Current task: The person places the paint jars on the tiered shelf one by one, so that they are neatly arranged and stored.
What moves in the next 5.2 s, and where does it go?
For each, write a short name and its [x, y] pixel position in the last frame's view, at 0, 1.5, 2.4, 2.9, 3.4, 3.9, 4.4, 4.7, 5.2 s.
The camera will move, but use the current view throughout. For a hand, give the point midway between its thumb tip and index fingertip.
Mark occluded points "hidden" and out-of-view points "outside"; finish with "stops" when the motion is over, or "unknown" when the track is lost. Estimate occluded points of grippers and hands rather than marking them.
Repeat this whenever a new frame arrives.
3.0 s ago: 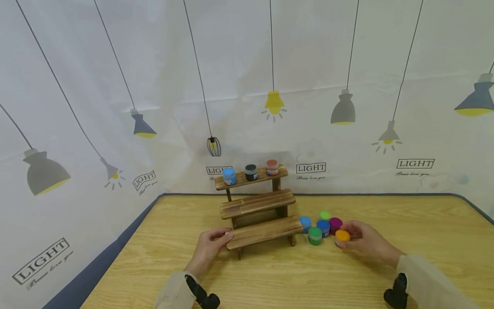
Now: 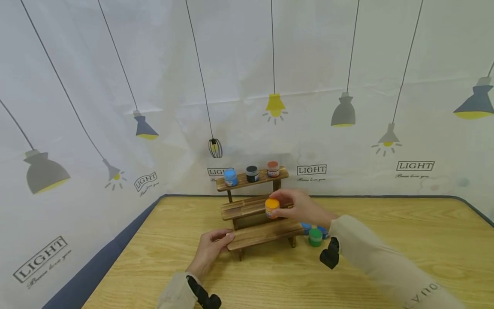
orange paint jar: [272, 208] [235, 204] stops
right hand: [269, 203] [234, 199] [235, 202] [235, 202] [240, 201] [256, 207] [285, 212] [301, 212] [323, 212]

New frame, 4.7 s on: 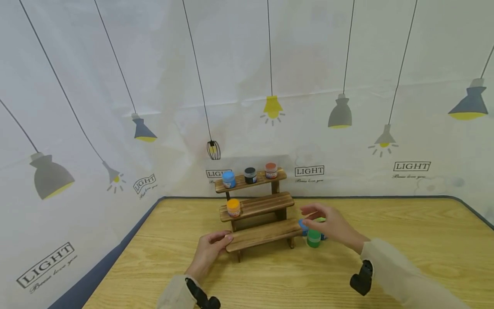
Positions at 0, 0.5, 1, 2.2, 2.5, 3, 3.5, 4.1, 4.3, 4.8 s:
magenta paint jar: [334, 228] [334, 228] [334, 228] [334, 228] [335, 230] [335, 228] [336, 228] [337, 225] [332, 223] [312, 219]
right hand: [299, 213] [321, 213] [332, 215] [328, 226] [329, 227] [327, 227] [327, 226] [329, 220] [325, 219] [306, 215]

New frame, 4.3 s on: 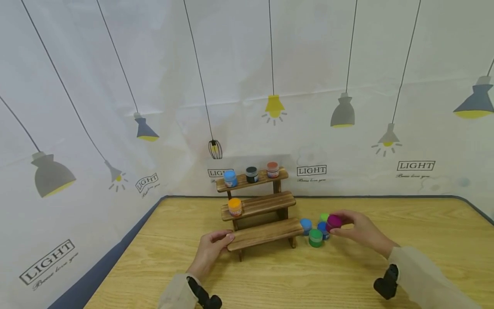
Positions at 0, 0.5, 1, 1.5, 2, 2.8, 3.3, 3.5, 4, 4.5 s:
magenta paint jar: [334, 223] [314, 219] [292, 208] [272, 201] [263, 200] [258, 201] stops
right hand: [327, 219] [308, 215] [287, 206] [269, 199] [260, 197] [255, 199] [255, 200] [255, 200] [256, 199] [262, 199]

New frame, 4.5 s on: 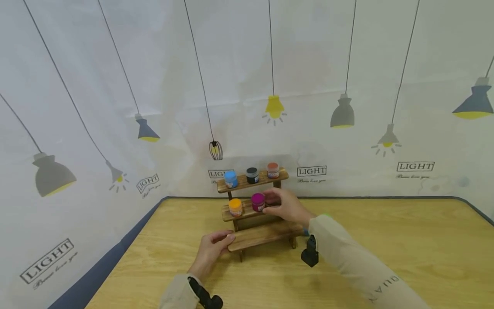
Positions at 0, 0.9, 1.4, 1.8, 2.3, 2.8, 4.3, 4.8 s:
lime green paint jar: [326, 218] [326, 218] [326, 218] [326, 218] [325, 216] [329, 218] [340, 231] [341, 218]
right hand: [262, 199] [300, 199] [322, 204] [322, 208] [317, 211] [321, 213] [333, 225] [333, 213]

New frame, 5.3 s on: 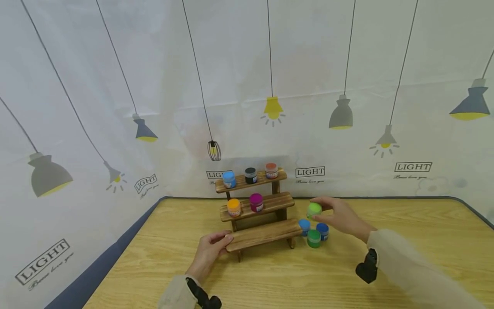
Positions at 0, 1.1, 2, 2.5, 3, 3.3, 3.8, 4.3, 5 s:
lime green paint jar: [314, 210] [281, 197] stops
right hand: [308, 206] [278, 193] [276, 194] [276, 195] [284, 190] [299, 190] [317, 201] [319, 220] [317, 226]

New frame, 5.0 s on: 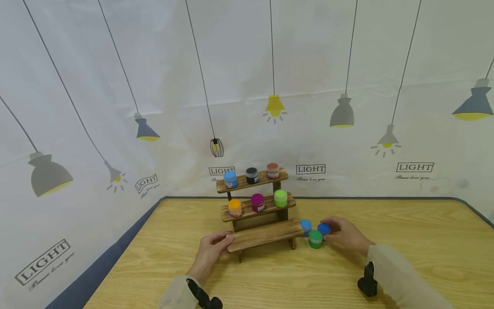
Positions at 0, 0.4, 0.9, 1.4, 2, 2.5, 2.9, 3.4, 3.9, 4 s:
dark blue paint jar: [323, 231] [325, 231] [330, 230] [328, 227] [294, 233] [263, 235] [247, 236] [241, 238] stops
right hand: [319, 226] [319, 228] [323, 225] [321, 222] [290, 226] [260, 229] [246, 230] [240, 232] stops

